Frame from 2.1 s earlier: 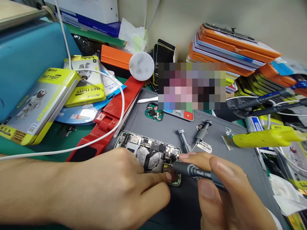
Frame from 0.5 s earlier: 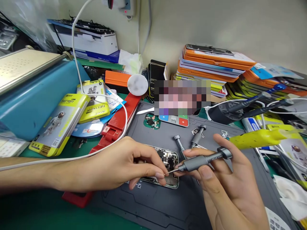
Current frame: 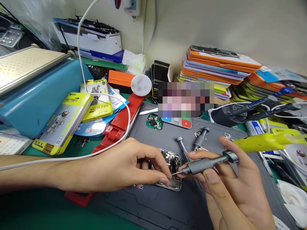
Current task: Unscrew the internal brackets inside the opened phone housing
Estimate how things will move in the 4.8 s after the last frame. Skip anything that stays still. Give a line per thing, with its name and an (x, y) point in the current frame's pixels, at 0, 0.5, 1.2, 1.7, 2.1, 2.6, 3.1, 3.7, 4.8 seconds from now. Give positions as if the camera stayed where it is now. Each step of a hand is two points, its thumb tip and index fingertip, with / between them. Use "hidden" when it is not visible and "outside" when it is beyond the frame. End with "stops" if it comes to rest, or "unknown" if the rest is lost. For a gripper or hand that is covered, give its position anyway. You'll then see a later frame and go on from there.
left hand: (171, 181)/(169, 181) (167, 175)/(170, 180) (168, 174)/(169, 178) (170, 174)/(170, 179) (171, 177)/(172, 182) (172, 178)/(172, 182) (172, 174)/(172, 179) (171, 175)/(172, 181) (174, 171)/(171, 178)
right hand: (209, 165)/(220, 138) (211, 172)/(230, 143) (211, 168)/(225, 144) (208, 163)/(217, 140) (208, 164)/(218, 141) (208, 161)/(218, 140) (209, 164)/(222, 141) (209, 161)/(219, 139) (211, 165)/(225, 142)

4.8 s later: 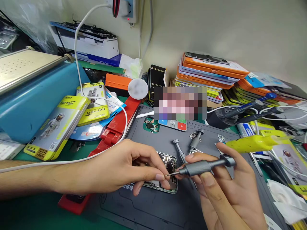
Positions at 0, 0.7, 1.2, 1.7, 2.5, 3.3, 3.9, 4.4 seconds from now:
gray precision screwdriver: (204, 167) (203, 166) (202, 165) (226, 169) (206, 179) (197, 176) (193, 177) (192, 178)
opened phone housing: (153, 168) (153, 168) (153, 168) (153, 168) (146, 168) stops
left hand: (169, 174)/(167, 180) (168, 175)/(168, 181) (169, 177)/(167, 184) (164, 184)/(168, 192) (145, 208)/(147, 207) (151, 205)/(146, 209) (149, 207)/(148, 206) (155, 199)/(153, 205)
right hand: (204, 167)/(216, 144) (205, 164)/(213, 144) (203, 164)/(211, 142) (227, 167)/(248, 144) (199, 179)/(217, 155) (192, 182)/(204, 160) (200, 185)/(201, 162) (202, 187)/(200, 169)

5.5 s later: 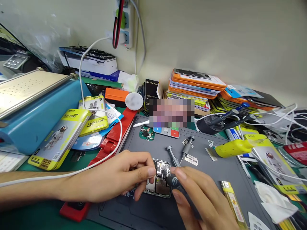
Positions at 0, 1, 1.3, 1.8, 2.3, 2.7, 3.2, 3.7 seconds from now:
gray precision screwdriver: (179, 187) (187, 190) (212, 172) (198, 178) (196, 176) (196, 174) (194, 172) (192, 172)
left hand: (158, 168)/(148, 182) (161, 172)/(154, 180) (159, 175)/(157, 179) (159, 176)/(157, 180) (159, 178)/(157, 182) (159, 176)/(157, 181) (160, 177)/(159, 181) (161, 181)/(158, 185)
right hand: (183, 188)/(173, 173) (185, 183)/(182, 169) (207, 176)/(231, 149) (196, 180)/(210, 154) (196, 178)/(206, 152) (197, 177)/(207, 152) (195, 173)/(203, 151) (193, 170)/(200, 149)

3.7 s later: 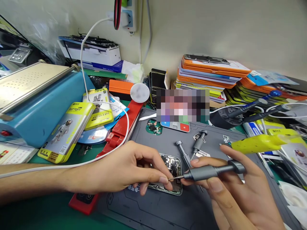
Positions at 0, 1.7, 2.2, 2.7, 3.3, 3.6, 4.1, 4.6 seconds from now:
gray precision screwdriver: (210, 172) hidden (193, 181) (189, 185) (183, 190) (184, 190) (186, 192) (183, 190)
left hand: (173, 180)/(169, 184) (164, 145)/(163, 158) (166, 148)/(161, 164) (162, 148)/(157, 167) (166, 152)/(154, 174) (166, 158)/(142, 173) (164, 154)/(145, 169) (172, 166)/(161, 176)

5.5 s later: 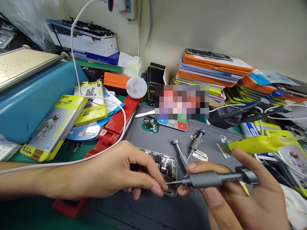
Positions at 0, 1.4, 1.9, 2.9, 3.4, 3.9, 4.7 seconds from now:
gray precision screwdriver: (215, 180) (198, 173) (196, 172) (194, 171) (209, 165) (202, 174) (186, 196)
left hand: (166, 192)/(165, 192) (166, 195)/(168, 196) (166, 193)/(165, 194) (166, 195)/(167, 194) (166, 184)/(168, 189) (164, 166)/(157, 186) (163, 167)/(155, 189)
right hand: (205, 180)/(229, 147) (202, 171)/(210, 140) (200, 171)/(207, 140) (195, 168)/(202, 139) (213, 159)/(215, 133) unknown

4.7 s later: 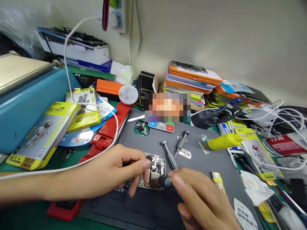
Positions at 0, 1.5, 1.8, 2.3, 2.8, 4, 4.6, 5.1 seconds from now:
gray precision screwdriver: (169, 183) hidden (182, 196) hidden hidden (209, 155) (196, 143) (192, 148)
opened phone housing: (142, 171) (142, 171) (142, 171) (142, 171) (142, 171) (140, 161) (144, 185) (146, 184)
left hand: (152, 163)/(146, 183) (156, 111)/(163, 102) (160, 104)/(167, 95) (153, 100)/(163, 91) (143, 141)/(139, 141) (149, 182)/(148, 151) outside/(140, 219) outside/(153, 217)
right hand: (177, 196)/(175, 173) (176, 199)/(161, 186) (174, 198)/(159, 187) (173, 200)/(153, 193) (175, 194)/(161, 180) (208, 162)/(229, 136) (193, 150)/(199, 130) (192, 154)/(187, 136)

